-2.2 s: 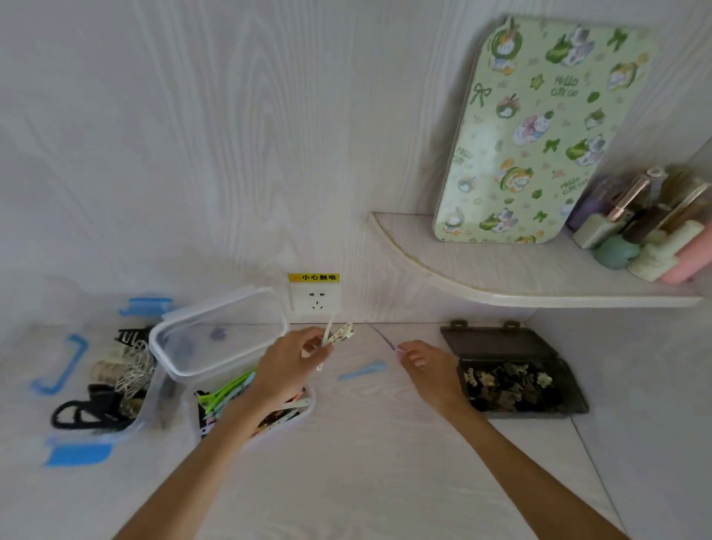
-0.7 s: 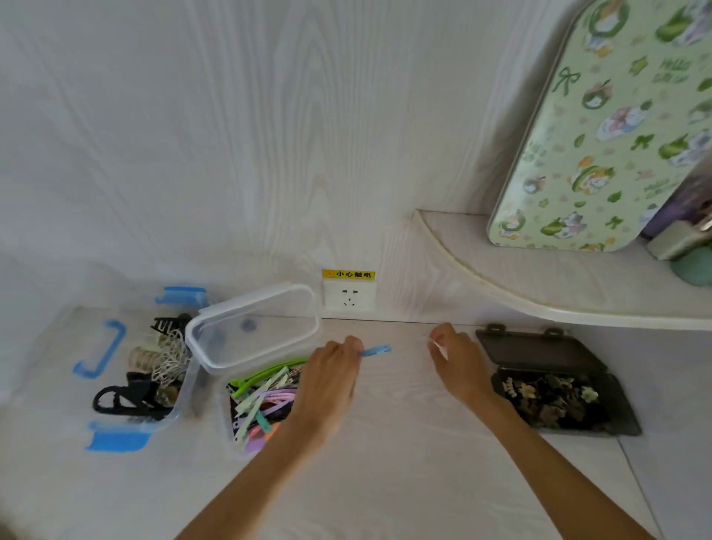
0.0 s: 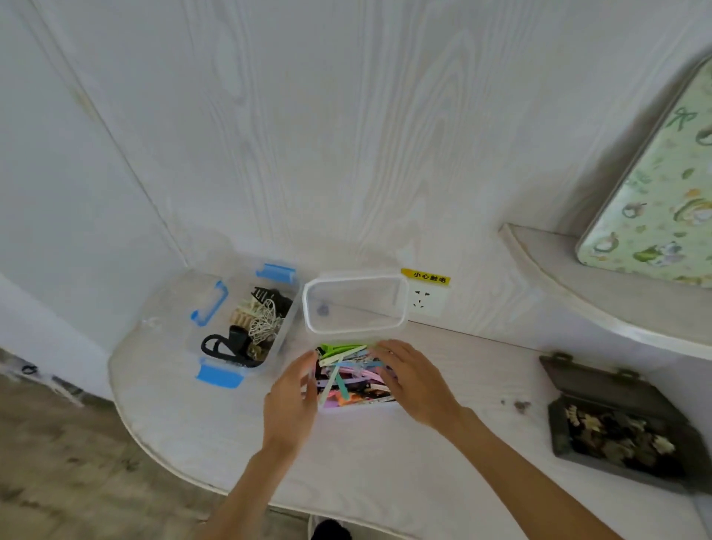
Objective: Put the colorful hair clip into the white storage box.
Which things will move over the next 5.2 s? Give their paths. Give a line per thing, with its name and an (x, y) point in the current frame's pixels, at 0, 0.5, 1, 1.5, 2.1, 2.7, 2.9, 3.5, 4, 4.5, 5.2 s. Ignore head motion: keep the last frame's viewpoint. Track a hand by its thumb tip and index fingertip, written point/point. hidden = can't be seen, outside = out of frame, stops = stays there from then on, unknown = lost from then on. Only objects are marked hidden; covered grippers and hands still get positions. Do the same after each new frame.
white storage box with hinged lid: (354, 376) (433, 354) (447, 358) stops
dark translucent storage box: (625, 441) (625, 441) (625, 441) (625, 441) (631, 441) (588, 474) (577, 487) (593, 449) (615, 457) (592, 448) (600, 399)
small brown claw clip: (323, 311) (323, 311) (352, 327) (391, 347) hidden hidden hidden hidden hidden hidden hidden
small brown claw clip: (521, 406) (518, 398) (516, 392) (504, 429) hidden hidden hidden hidden hidden hidden hidden
left hand: (312, 375)/(320, 350) (381, 344)/(394, 323) (328, 329)/(326, 299) (390, 356)/(398, 336) (629, 464)/(641, 413) (562, 454)/(538, 451) (518, 401)/(495, 407) (540, 340)/(538, 372) (582, 444)/(590, 412) (516, 462)/(553, 432) (535, 404)/(529, 395)
right hand: (378, 361)/(369, 346) (521, 419)/(521, 378) (514, 392)/(502, 386) (496, 429)/(484, 418) (698, 442)/(693, 419) (675, 497)/(656, 498) (702, 484)/(675, 484) (709, 455)/(655, 443) (660, 470)/(661, 432) (628, 501)/(625, 458) (613, 434)/(604, 445)

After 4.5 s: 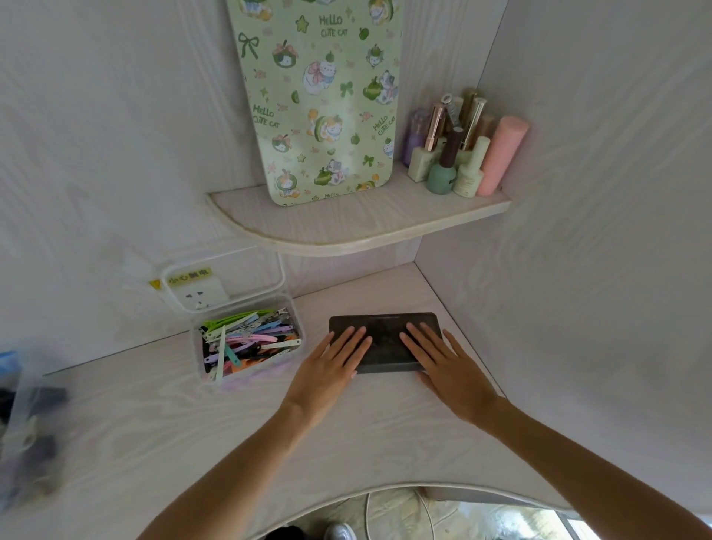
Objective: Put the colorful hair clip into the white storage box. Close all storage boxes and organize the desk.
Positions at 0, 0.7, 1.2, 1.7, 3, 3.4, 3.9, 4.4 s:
white storage box with hinged lid: (248, 341) (248, 341) (248, 341) (248, 341) (232, 378) (241, 376) stops
dark translucent storage box: (386, 342) (380, 302) (390, 280) (392, 274) stops
left hand: (346, 388)/(361, 347) (340, 333)/(336, 327) (350, 325)/(358, 308) (344, 321)/(347, 311) (182, 371)/(175, 352) (207, 423)/(198, 388) (215, 405)/(228, 367) (220, 420)/(223, 371)
right hand: (417, 365)/(410, 333) (396, 322)/(397, 333) (404, 306)/(399, 292) (398, 315)/(386, 316) (296, 303)/(270, 312) (282, 357)/(293, 331) (271, 369)/(243, 343) (244, 403)/(259, 360)

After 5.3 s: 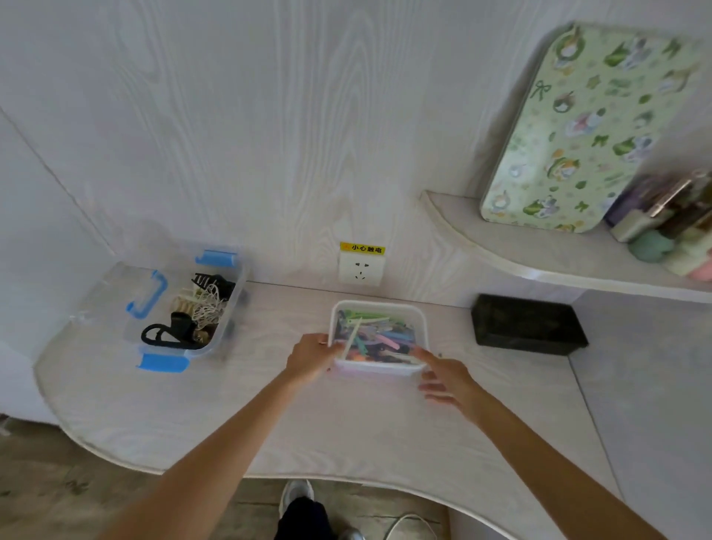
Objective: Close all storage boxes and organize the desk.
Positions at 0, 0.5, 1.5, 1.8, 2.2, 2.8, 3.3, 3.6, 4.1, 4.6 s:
white storage box with hinged lid: (377, 337) (432, 314) (445, 313) stops
clear storage box with blue latches: (195, 312) (195, 312) (195, 312) (200, 314) (213, 328) (211, 333) (214, 335) stops
clear lid with blue handle: (142, 294) (142, 294) (133, 295) (161, 298) (114, 262) (228, 294) (243, 314) (242, 320) (243, 321) (248, 324)
left hand: (353, 346)/(339, 344) (403, 336)/(398, 319) (69, 303)/(25, 276) (75, 299)/(81, 291) (7, 272)/(30, 266) (104, 251)/(127, 268) (158, 337)/(138, 312) (166, 356)/(142, 331) (166, 350)/(152, 353) (157, 343)/(148, 322)
right hand: (412, 350)/(422, 366) (463, 332)/(459, 340) (237, 270)/(248, 260) (226, 275)/(220, 252) (269, 304)/(273, 294) (257, 281)/(259, 268) (271, 298)/(278, 286) (269, 307)/(276, 295) (269, 304)/(278, 291) (279, 304)/(284, 288)

